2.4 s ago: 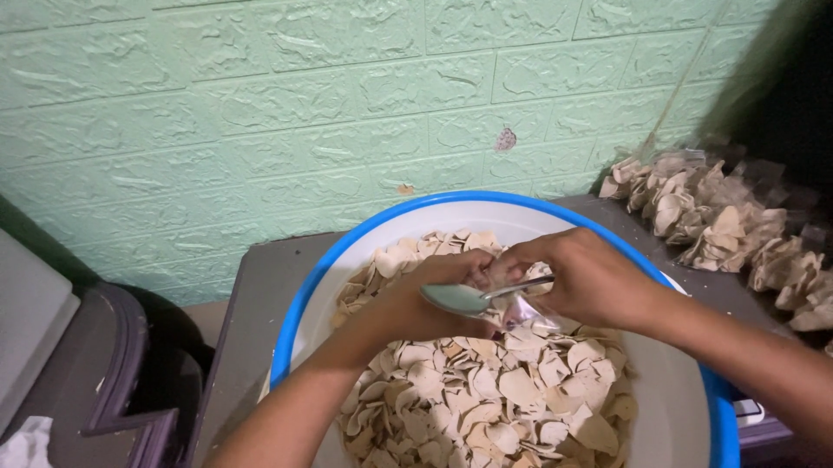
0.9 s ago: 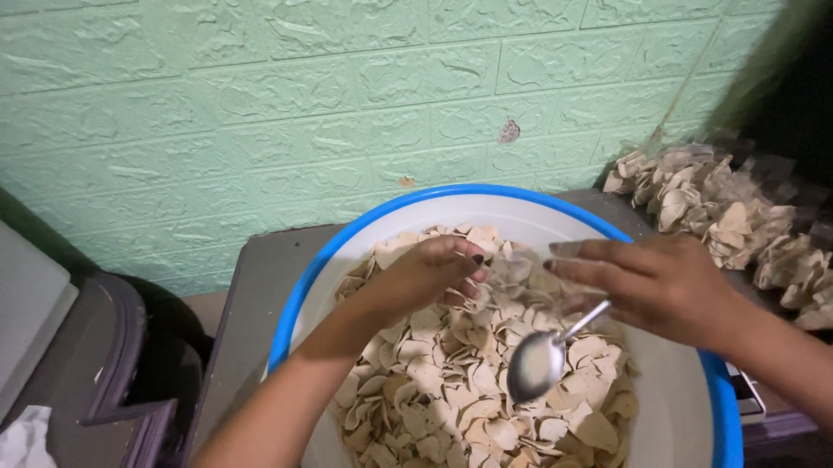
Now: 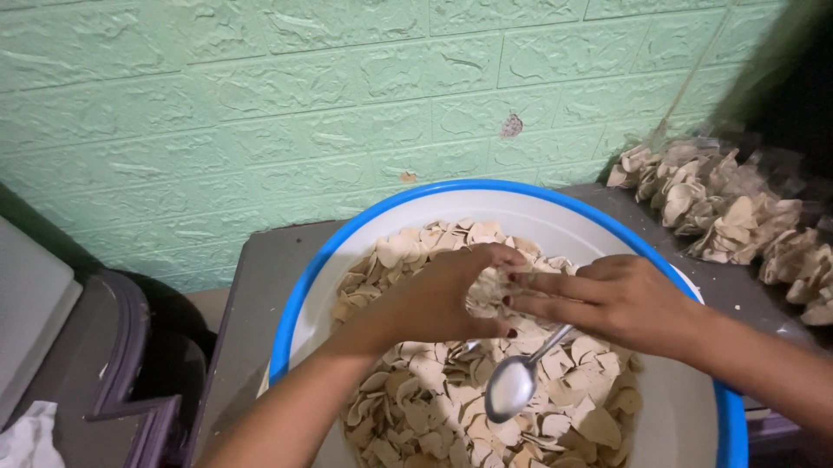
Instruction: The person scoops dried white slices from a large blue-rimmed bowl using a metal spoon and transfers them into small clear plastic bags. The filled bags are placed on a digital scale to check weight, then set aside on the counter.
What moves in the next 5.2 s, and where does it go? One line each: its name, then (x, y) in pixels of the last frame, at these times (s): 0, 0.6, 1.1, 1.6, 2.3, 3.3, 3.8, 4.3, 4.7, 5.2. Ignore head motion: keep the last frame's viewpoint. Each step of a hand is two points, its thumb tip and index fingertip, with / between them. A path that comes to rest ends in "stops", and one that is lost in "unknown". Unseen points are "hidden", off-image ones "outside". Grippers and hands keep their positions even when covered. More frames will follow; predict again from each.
metal spoon: (532, 360) (568, 281) (551, 303) (577, 305) (574, 338) (539, 355) (540, 354) (557, 249) (509, 261) (570, 207)
small clear plastic bag: (487, 302) (466, 278) (462, 273) (459, 262) (453, 262) (462, 264) (469, 263) (478, 269) (471, 281) (476, 266)
left hand: (513, 333)/(526, 268) (458, 298)/(464, 251) (444, 283)/(470, 253) (448, 277)/(447, 262) (433, 259)/(443, 264) (447, 263)/(454, 273) (452, 261)/(463, 269) (464, 271)/(473, 277) (469, 270)/(478, 277) (465, 252)/(472, 259)
right hand: (558, 295)/(512, 297) (607, 289)/(602, 261) (577, 293)/(573, 290) (609, 288)/(612, 292) (602, 323)/(609, 333) (569, 335)/(557, 343) (578, 332)/(558, 333) (603, 235)/(589, 236) (548, 247)/(534, 249) (613, 211)/(620, 202)

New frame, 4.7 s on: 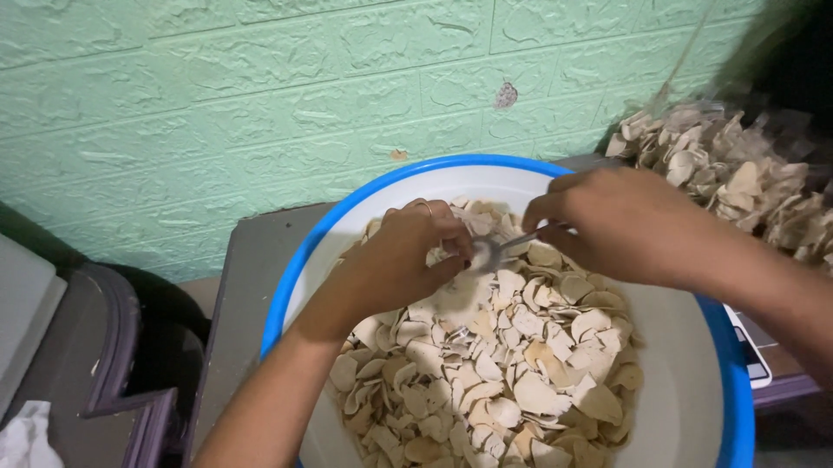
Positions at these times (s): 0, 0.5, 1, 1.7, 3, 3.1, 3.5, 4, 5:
metal spoon: (502, 247) (567, 187) (485, 363) (448, 365) (445, 327) (457, 330) (559, 317) (608, 244) (602, 279)
small clear plastic bag: (462, 270) (467, 254) (465, 243) (470, 254) (468, 248) (471, 252) (476, 266) (488, 272) (483, 272)
left hand: (459, 259)/(469, 266) (455, 239)/(463, 247) (450, 224)/(454, 226) (458, 224)/(467, 227) (468, 226)/(462, 223) (469, 230)/(463, 227) (477, 255)/(482, 260) (481, 269)/(489, 267) (485, 255)/(489, 262)
right hand: (543, 232)/(529, 233) (614, 190)/(622, 179) (528, 353)/(526, 355) (495, 355)/(487, 356) (495, 321)/(480, 315) (508, 326)/(492, 318) (614, 310)/(591, 309) (664, 238)/(660, 234) (646, 263)/(644, 277)

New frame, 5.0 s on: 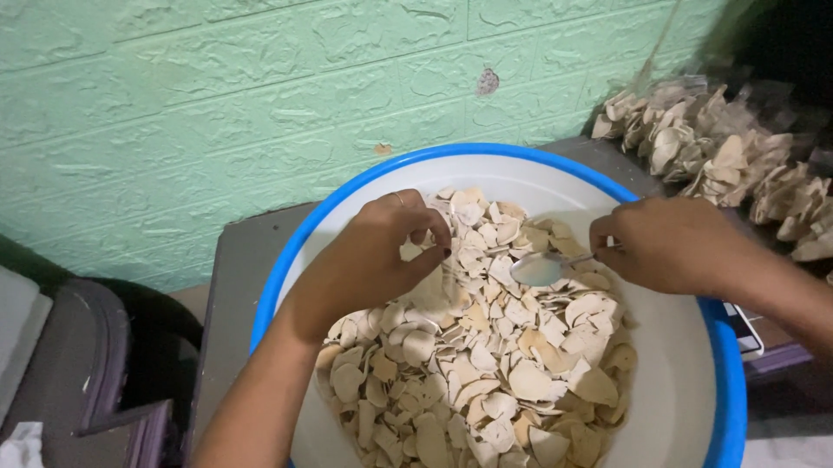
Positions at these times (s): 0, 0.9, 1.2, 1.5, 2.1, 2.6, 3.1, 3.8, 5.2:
metal spoon: (568, 263) (547, 269) (545, 269) (547, 262) (533, 258) (559, 195) (498, 178) (494, 325) (431, 355)
left hand: (443, 247)/(448, 254) (442, 247)/(448, 254) (441, 246)/(448, 253) (442, 248)/(449, 250) (442, 248)/(448, 247) (445, 249)/(451, 247) (444, 248)/(451, 250) (436, 240)/(442, 244) (432, 237)/(430, 241)
right hand: (608, 245)/(608, 259) (586, 256)/(583, 267) (585, 258)/(582, 267) (585, 253)/(581, 258) (573, 254)/(565, 258) (622, 195)/(609, 188) (547, 173)/(541, 158) (539, 313)/(550, 312) (475, 345)/(467, 345)

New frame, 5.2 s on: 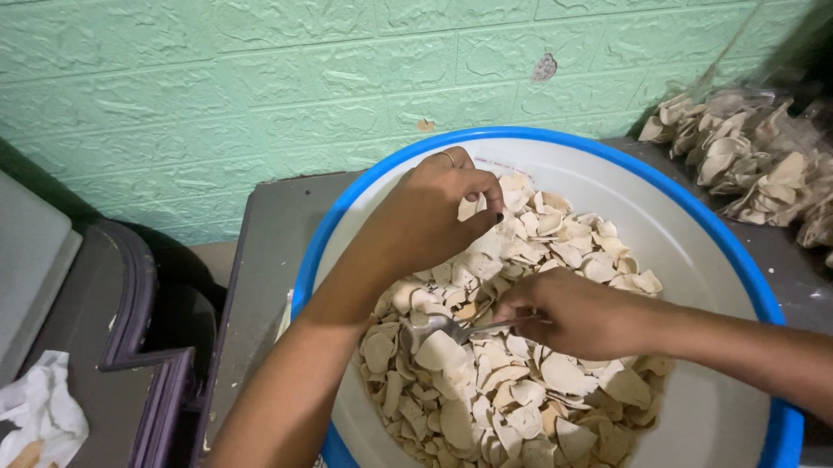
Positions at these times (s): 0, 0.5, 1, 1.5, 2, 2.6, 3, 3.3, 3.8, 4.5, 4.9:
metal spoon: (470, 330) (544, 277) (554, 181) (617, 171) (629, 270) (672, 344) (636, 329) (631, 294) (629, 302) (590, 275) (583, 273)
small clear plastic bag: (485, 234) (486, 234) (503, 246) (494, 243) (493, 241) (501, 240) (500, 242) (500, 242) (497, 244) (483, 247) (481, 247)
left hand: (491, 213)/(489, 217) (493, 220)/(498, 221) (501, 235)/(510, 235) (494, 238)/(501, 237) (488, 243)/(491, 245) (494, 245)/(495, 247) (492, 247)/(493, 244) (490, 249)/(494, 248) (488, 248)/(492, 247) (482, 246)/(486, 248) (481, 246)/(483, 248)
right hand: (517, 326)/(506, 326) (620, 279)/(596, 282) (619, 192)/(601, 185) (693, 225)/(680, 195) (722, 277)/(715, 264) (752, 374)/(733, 372) (676, 330)/(654, 339) (674, 324)/(646, 316) (688, 318)/(656, 319) (654, 256)/(625, 270) (650, 245)/(623, 265)

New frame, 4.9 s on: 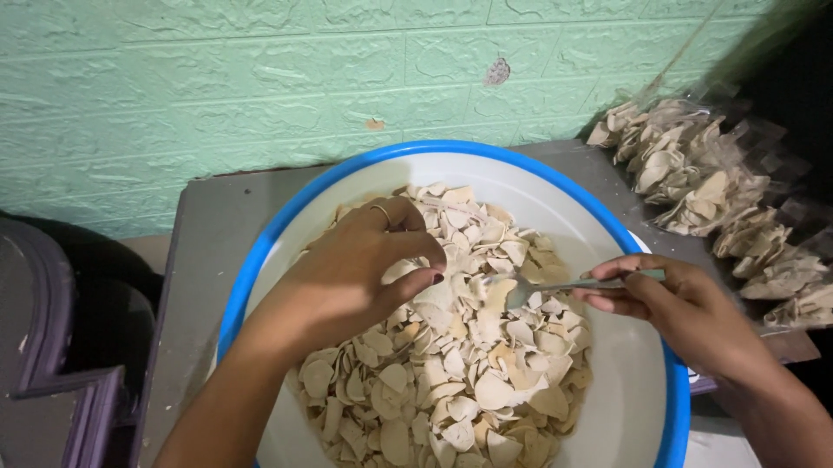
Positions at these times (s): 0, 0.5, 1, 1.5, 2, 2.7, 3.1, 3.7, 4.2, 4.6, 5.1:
metal spoon: (549, 287) (543, 286) (552, 220) (574, 219) (602, 332) (584, 322) (578, 296) (567, 278) (562, 265) (555, 255) (555, 224)
small clear plastic bag: (439, 270) (441, 274) (443, 275) (443, 274) (447, 274) (451, 268) stops
right hand: (623, 262)/(592, 281) (643, 261)/(611, 271) (697, 224)/(659, 223) (727, 242)/(678, 235) (655, 373)/(629, 352) (642, 393)/(607, 347) (624, 328)/(601, 303) (619, 312)/(600, 341) (606, 304)/(582, 274) (640, 306)/(592, 265) (662, 272)/(599, 242)

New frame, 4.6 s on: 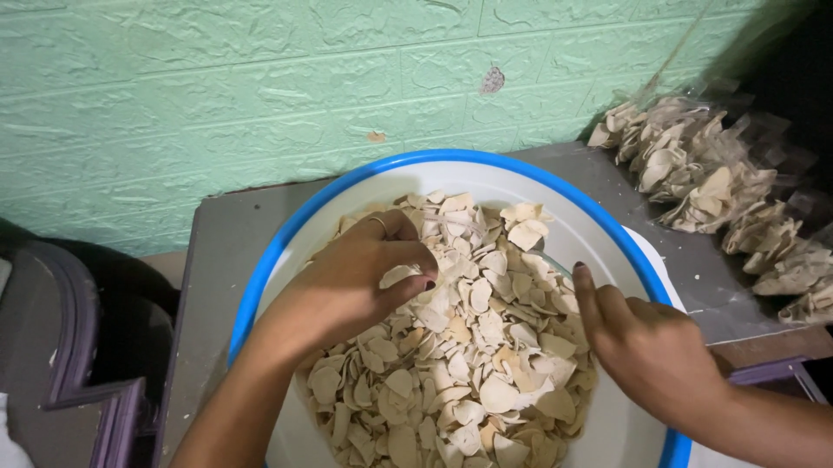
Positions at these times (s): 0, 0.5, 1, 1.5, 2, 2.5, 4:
metal spoon: (547, 259) (536, 228) (504, 247) (590, 257) (541, 269) (526, 270) (501, 228)
right hand: (634, 307)/(583, 268) (645, 273)/(580, 245) (606, 264)/(546, 239) (625, 251)/(663, 280) (589, 270)/(600, 277) (570, 280)/(583, 288) (571, 246)/(571, 233)

